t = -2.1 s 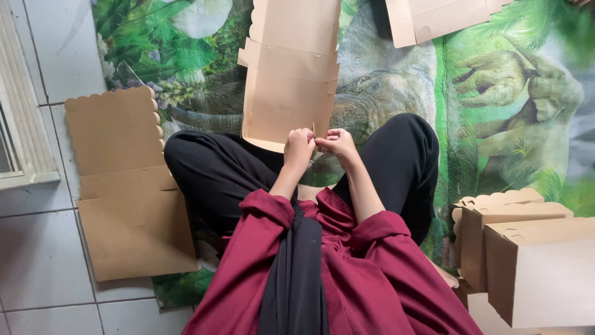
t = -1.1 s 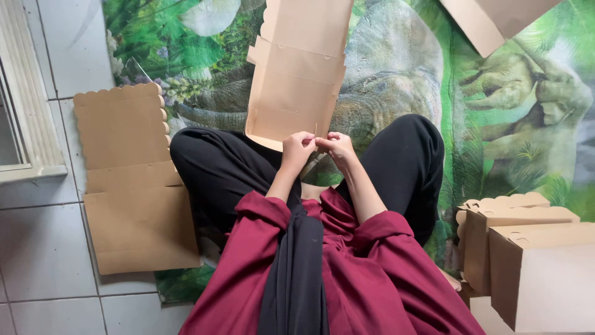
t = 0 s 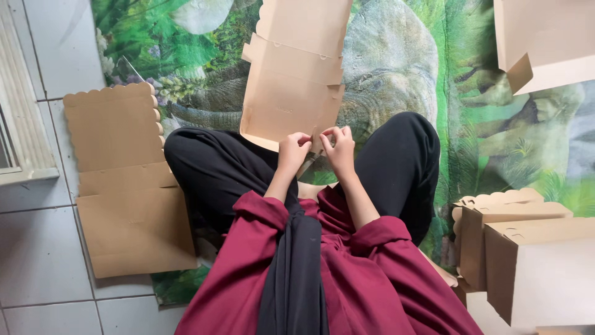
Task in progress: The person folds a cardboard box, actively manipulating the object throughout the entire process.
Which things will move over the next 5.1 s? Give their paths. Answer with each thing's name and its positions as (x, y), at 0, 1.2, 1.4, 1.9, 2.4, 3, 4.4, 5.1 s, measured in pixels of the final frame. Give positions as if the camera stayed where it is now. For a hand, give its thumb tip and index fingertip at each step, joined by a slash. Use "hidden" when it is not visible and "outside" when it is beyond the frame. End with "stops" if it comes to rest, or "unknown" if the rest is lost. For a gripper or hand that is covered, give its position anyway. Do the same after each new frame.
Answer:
brown cardboard box with scalloped lid: (296, 58) (294, 55) (294, 55) (295, 57) (296, 57) (289, 59) (277, 62) (277, 63)
left hand: (310, 143)/(310, 138) (307, 145)/(315, 135) (303, 147)/(309, 132) (313, 152)/(316, 150) (314, 151)/(317, 148) (322, 151)/(325, 143) (318, 148)/(321, 144) (316, 149)/(321, 143)
right hand: (321, 136)/(324, 135) (309, 142)/(316, 145) (308, 141)/(317, 146) (318, 145)/(322, 145) (318, 143)/(322, 142) (326, 143)/(331, 139) (320, 140)/(324, 139) (323, 139)/(325, 137)

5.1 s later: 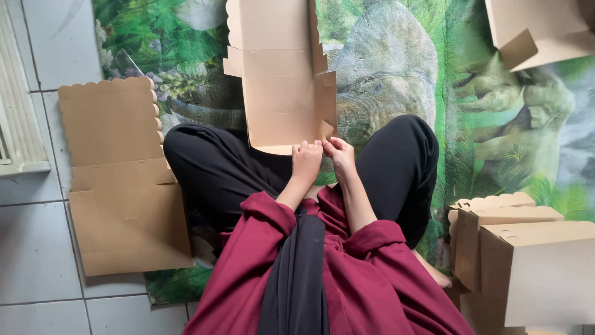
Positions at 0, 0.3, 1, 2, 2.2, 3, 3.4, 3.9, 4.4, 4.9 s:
left hand: (316, 150)/(321, 144) (309, 151)/(317, 142) (313, 133)/(311, 131) (309, 139)/(310, 134) (308, 138)/(309, 132) (309, 134)/(306, 128) (312, 133)/(310, 127) (316, 136)/(317, 132) (314, 135)/(314, 131) (305, 131)/(303, 124)
right hand: (323, 140)/(325, 138) (321, 138)/(323, 137) (318, 130)/(326, 127) (310, 137)/(318, 131) (310, 138)/(317, 132) (309, 145)/(317, 144) (324, 141)/(328, 142) (325, 131)/(332, 134) (323, 141)/(331, 144) (321, 135)/(330, 138)

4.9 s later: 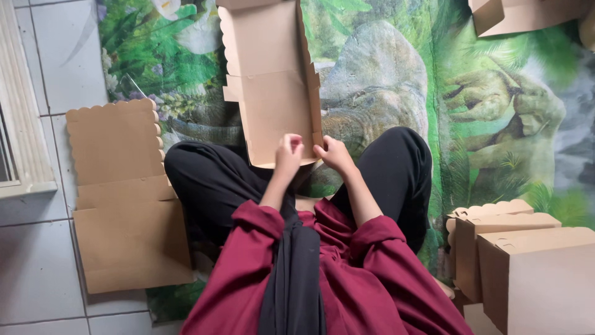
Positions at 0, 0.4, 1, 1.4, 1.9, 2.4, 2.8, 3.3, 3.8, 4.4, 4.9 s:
brown cardboard box with scalloped lid: (271, 82) (273, 81) (273, 80) (283, 81) (280, 82) (277, 84) (279, 89) (281, 87) (288, 87) (300, 86) (299, 94)
left hand: (301, 145)/(298, 138) (196, 158)/(197, 151) (201, 158)/(201, 154) (199, 158)/(200, 154) (198, 160)/(199, 155) (200, 161)/(199, 157) (220, 139)/(218, 137) (265, 137)/(259, 130) (262, 140)/(262, 131) (258, 138)/(256, 132) (260, 134)/(256, 124)
right hand: (316, 148)/(325, 151) (322, 143)/(327, 146) (324, 143)/(328, 147) (331, 144)/(341, 148) (342, 138)/(343, 139) (271, 173)/(279, 145) (268, 181)/(268, 156) (242, 109)/(256, 97) (257, 97)/(259, 93) (278, 89)/(272, 73) (268, 109)/(271, 108)

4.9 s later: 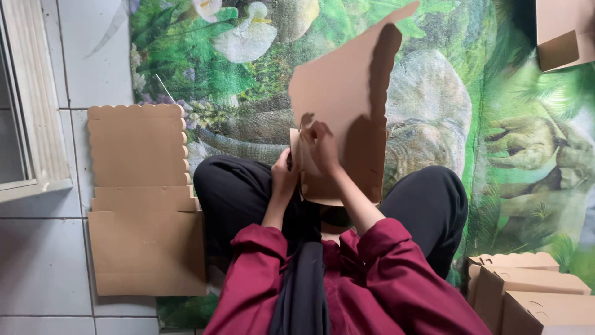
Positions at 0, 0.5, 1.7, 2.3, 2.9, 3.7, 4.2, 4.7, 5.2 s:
brown cardboard box with scalloped lid: (342, 123) (343, 123) (330, 114) (340, 126) (349, 123) (339, 146) (344, 166) (338, 169) (346, 129)
left hand: (295, 158)/(291, 146) (297, 137)/(290, 136) (392, 182)/(390, 146) (310, 129)/(294, 125) (303, 117)/(306, 112) (311, 119)/(293, 108) (309, 137)/(308, 130) (297, 140)/(302, 134) (301, 124)/(299, 114)
right hand: (307, 134)/(311, 134) (302, 138)/(309, 137) (371, 122)/(369, 120) (380, 140)/(380, 141) (378, 142)/(381, 139) (384, 124)/(379, 114) (368, 150)/(371, 143) (365, 150)/(367, 151) (383, 95)/(394, 91)

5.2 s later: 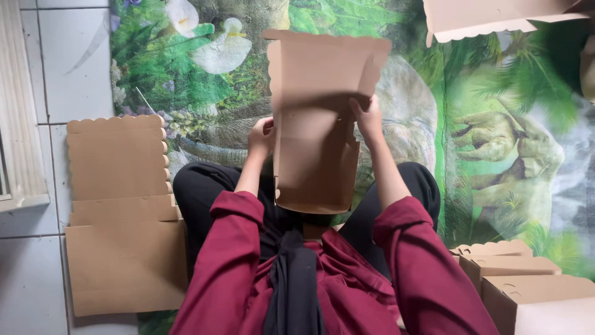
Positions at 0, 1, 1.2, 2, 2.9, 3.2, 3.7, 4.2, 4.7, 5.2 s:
brown cardboard box with scalloped lid: (319, 130) (317, 124) (319, 123) (323, 143) (322, 147) (320, 144) (318, 136) (349, 161) (348, 161) (349, 156)
left hand: (276, 128)/(274, 119) (269, 149)/(267, 145) (269, 149)/(267, 145) (276, 147)/(275, 142) (281, 146)/(280, 142) (281, 144)/(278, 144) (284, 140)/(282, 142) (296, 157)/(293, 162) (299, 162)/(298, 166) (297, 153)/(290, 162)
right hand: (349, 96)/(361, 93) (288, 125)/(291, 114) (293, 130)/(292, 119) (272, 148)/(283, 141) (291, 150)/(294, 148) (285, 148)/(287, 143) (290, 141)/(292, 136) (313, 160)/(315, 145) stops

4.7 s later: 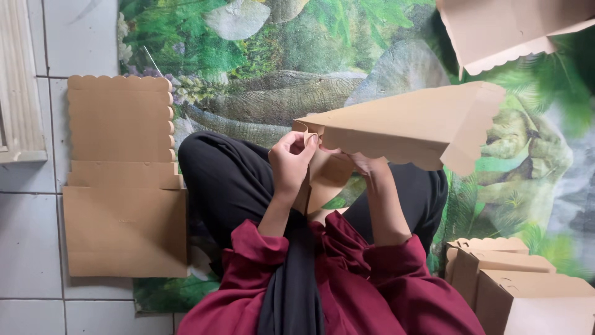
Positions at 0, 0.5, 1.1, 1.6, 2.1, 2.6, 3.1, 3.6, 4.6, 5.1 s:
brown cardboard box with scalloped lid: (364, 141) (365, 136) (366, 135) (366, 146) (365, 143) (365, 140) (366, 139) (365, 130) (334, 116) (338, 125)
left hand: (315, 137)/(313, 141) (315, 127)/(306, 136) (317, 127)/(311, 133) (315, 128)/(309, 132) (311, 127)/(307, 131) (314, 127)/(308, 129) (316, 126)/(307, 126) (306, 126)/(293, 129) (284, 116)/(279, 120) (297, 115)/(281, 110)
right hand: (329, 141)/(333, 124) (328, 137)/(331, 121) (328, 133)/(327, 119) (329, 130)/(326, 116) (337, 142)/(336, 127) (353, 158)/(355, 142) (327, 143)/(332, 126) (301, 120)/(306, 105) (290, 118)/(293, 120) (297, 116)/(298, 116)

